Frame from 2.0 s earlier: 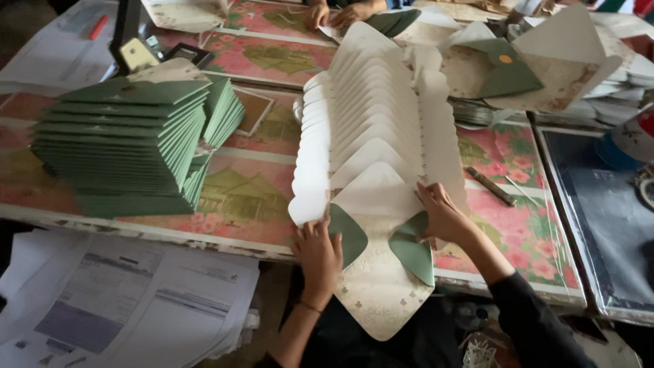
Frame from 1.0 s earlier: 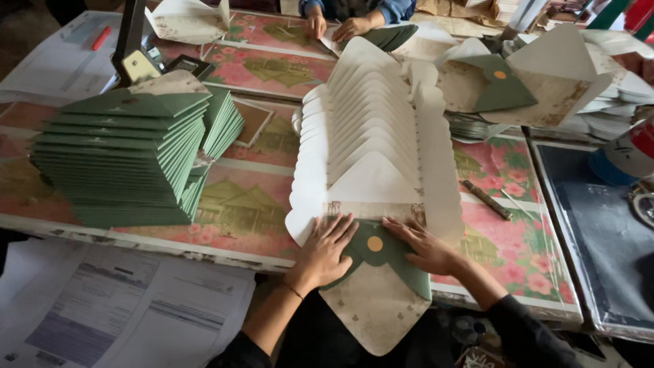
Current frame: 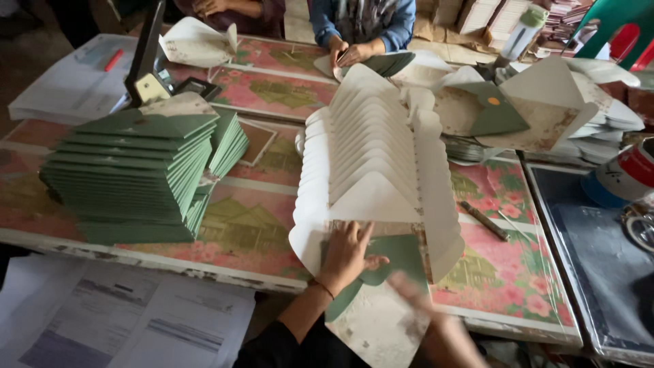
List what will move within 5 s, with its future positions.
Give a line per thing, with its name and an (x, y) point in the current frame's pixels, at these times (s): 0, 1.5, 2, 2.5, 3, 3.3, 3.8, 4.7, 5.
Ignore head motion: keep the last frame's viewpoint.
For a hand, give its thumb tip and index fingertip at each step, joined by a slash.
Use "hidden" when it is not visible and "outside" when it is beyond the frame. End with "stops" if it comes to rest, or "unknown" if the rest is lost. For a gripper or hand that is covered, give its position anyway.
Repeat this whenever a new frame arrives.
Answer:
green envelope with floral lining: (376, 278) outside stops
green envelope with floral lining: (375, 222) (378, 291) (378, 288) (379, 272) stops
left hand: (389, 262)/(373, 231) (331, 260)/(327, 250) (331, 261)/(328, 258) (327, 278)/(318, 248) (342, 276)/(341, 253) (341, 284)/(343, 256) (339, 297)/(344, 257) (343, 267)/(337, 225) (354, 268)/(366, 236)
right hand: (405, 301)/(397, 280) (421, 259)/(425, 250) (424, 262)/(426, 261) (442, 278)/(451, 274) (415, 280)/(415, 256) (413, 285)/(411, 255) (423, 311)/(414, 261) (411, 275)/(404, 234) (401, 278)/(396, 252)

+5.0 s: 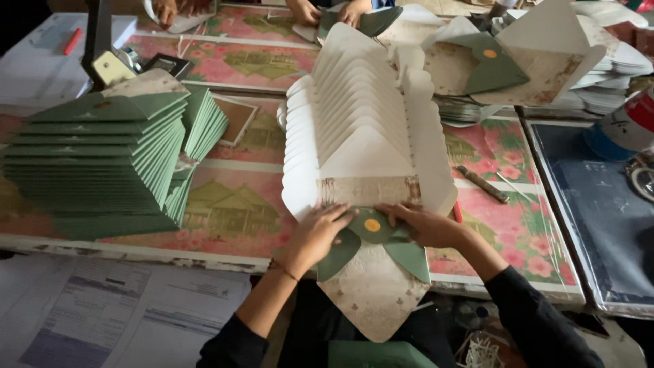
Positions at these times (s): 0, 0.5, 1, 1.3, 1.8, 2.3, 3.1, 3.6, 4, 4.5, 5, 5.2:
green envelope with floral lining: (373, 247) (373, 250) (370, 250) (370, 252) (385, 282) (362, 356) hidden hidden (350, 361) stops
green envelope with floral lining: (370, 191) (370, 191) (370, 191) (370, 191) (370, 191) (368, 212) (372, 257) stops
left hand: (349, 248)/(359, 214) (362, 233)/(348, 209) (361, 232)/(364, 211) (363, 227)/(363, 210) (355, 263)/(336, 257) outside (326, 233)/(315, 219) (327, 233)/(319, 231) (301, 254)/(282, 230) (337, 257)/(324, 233) (335, 273)/(331, 235) (332, 280)/(331, 234)
right hand: (398, 255)/(391, 228) (387, 243)/(383, 203) (376, 235)/(388, 202) (377, 275)/(365, 242) (493, 250)/(483, 226) (381, 305)/(375, 264) (412, 230)/(420, 218) (415, 228)/(420, 219) (483, 255)/(467, 232) (409, 259)/(410, 232) (413, 276)/(404, 233) (421, 282)/(404, 233)

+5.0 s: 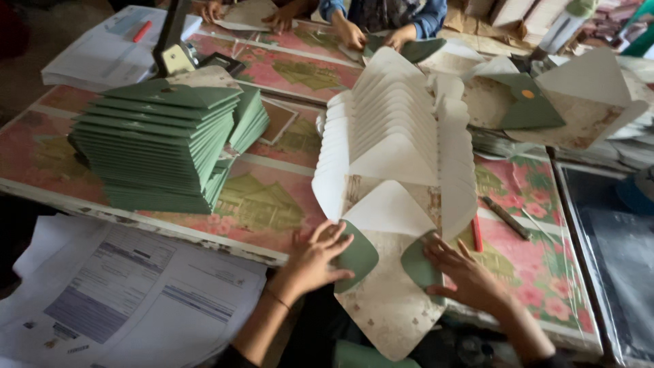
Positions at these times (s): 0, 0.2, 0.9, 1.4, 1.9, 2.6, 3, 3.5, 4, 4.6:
green envelope with floral lining: (389, 268) (390, 266) (389, 263) (387, 259) (389, 264) (409, 299) outside stops
green envelope with floral lining: (393, 179) (393, 179) (393, 179) (393, 179) (393, 179) (393, 179) (404, 217) (400, 266) stops
left hand: (354, 277)/(354, 241) (350, 284)/(354, 241) (352, 255)/(340, 229) (356, 253)/(369, 201) (380, 254)/(383, 230) (364, 287)/(361, 282) (330, 337)/(361, 342) (347, 237)/(342, 219) (343, 236)/(340, 231) (323, 247)/(316, 228)
right hand: (427, 295)/(423, 251) (435, 302)/(424, 251) (422, 264)/(423, 228) (422, 263)/(412, 222) (404, 267)/(395, 235) (494, 257)/(483, 243) (397, 314)/(391, 267) (432, 251)/(437, 242) (437, 246)/(441, 234) (487, 271)/(482, 255)

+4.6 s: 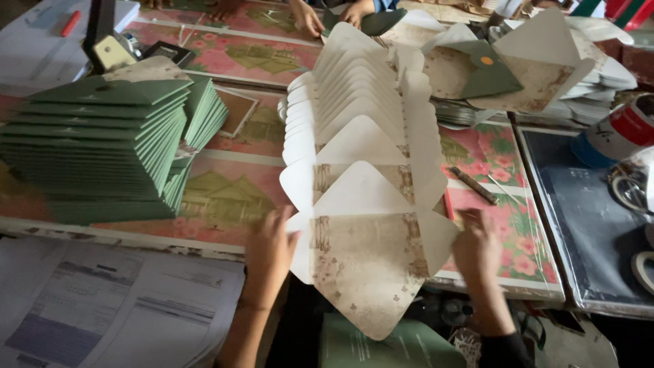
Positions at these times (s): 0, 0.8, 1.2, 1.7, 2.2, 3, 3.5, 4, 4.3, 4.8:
green envelope with floral lining: (368, 249) (371, 242) (369, 237) (368, 239) (369, 241) (365, 242) (371, 253) (391, 344) (385, 340) (385, 340)
green envelope with floral lining: (363, 159) (363, 159) (363, 159) (363, 159) (363, 159) (363, 159) (363, 159) (366, 189) (368, 220) (371, 251)
left hand: (298, 237)/(288, 218) (332, 247)/(329, 226) (326, 275)/(332, 228) (333, 243)/(332, 224) (333, 241)/(316, 210) (354, 233)/(353, 209) (352, 247)/(344, 222) (311, 346)/(356, 343) (328, 302)/(354, 298) (322, 225)/(316, 207)
right hand: (460, 240)/(454, 225) (407, 252)/(403, 227) (417, 276)/(401, 229) (407, 245)/(404, 230) (400, 244)/(397, 206) (375, 251)/(367, 219) (435, 252)/(410, 242) (375, 297)/(368, 236) (387, 285)/(383, 281) (408, 221)/(411, 206)

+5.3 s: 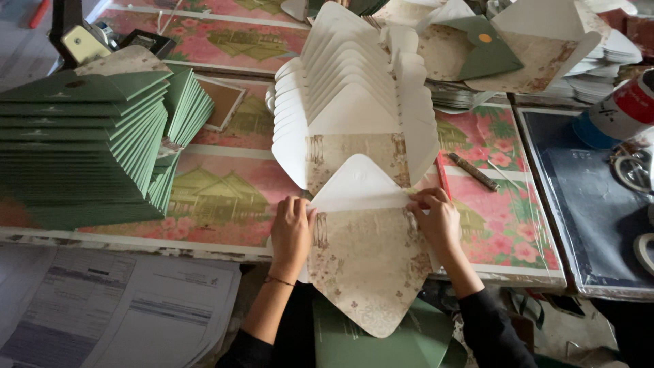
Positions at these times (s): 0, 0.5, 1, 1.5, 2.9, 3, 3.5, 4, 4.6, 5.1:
green envelope with floral lining: (368, 245) (365, 244) (364, 242) (362, 239) (358, 230) (357, 229) (359, 231) (362, 241) (387, 329) (371, 340)
green envelope with floral lining: (356, 148) (356, 148) (356, 148) (356, 148) (356, 148) (356, 148) (356, 148) (356, 148) (358, 180) (366, 240)
left hand: (317, 218)/(308, 214) (308, 224)/(307, 221) (316, 244)/(312, 222) (328, 248)/(317, 223) (326, 235)/(319, 184) (327, 236)/(335, 182) (343, 228)/(346, 204) (345, 227)/(337, 213) (310, 322)/(345, 315) (317, 220)/(309, 202)
right hand: (410, 210)/(413, 202) (432, 218)/(425, 211) (410, 243)/(409, 222) (396, 251)/(397, 221) (392, 230)/(386, 193) (391, 230)/(381, 203) (373, 239)/(363, 206) (433, 258)/(408, 240) (381, 236)/(368, 231) (402, 217)/(406, 199)

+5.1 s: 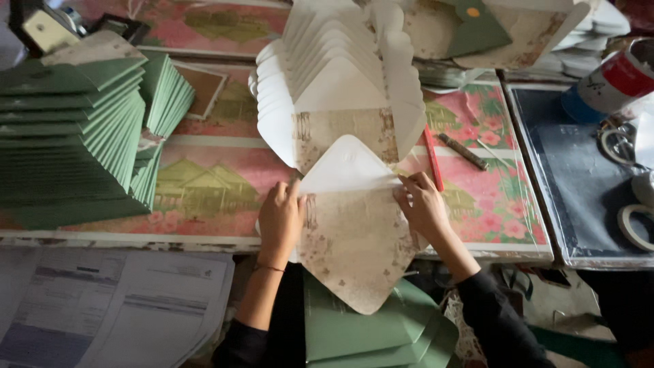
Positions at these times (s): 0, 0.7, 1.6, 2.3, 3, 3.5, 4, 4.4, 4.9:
green envelope with floral lining: (356, 225) (354, 221) (353, 222) (354, 218) (353, 217) (351, 219) (351, 235) (383, 313) (364, 324)
green envelope with floral lining: (343, 127) (343, 127) (343, 127) (343, 127) (343, 127) (343, 127) (343, 127) (346, 139) (359, 224)
left hand: (306, 206)/(298, 189) (297, 201)/(294, 196) (317, 231)/(311, 206) (314, 228)/(315, 204) (320, 217)/(319, 171) (330, 213)/(335, 191) (324, 233)/(317, 203) (307, 322)/(336, 320) (314, 272)/(341, 265)
right hand: (392, 199)/(396, 181) (402, 200)/(402, 195) (391, 229)/(391, 202) (398, 226)/(393, 206) (388, 218)/(367, 179) (365, 224)/(354, 194) (412, 236)/(390, 225) (374, 208)/(355, 185) (412, 244)/(387, 225)

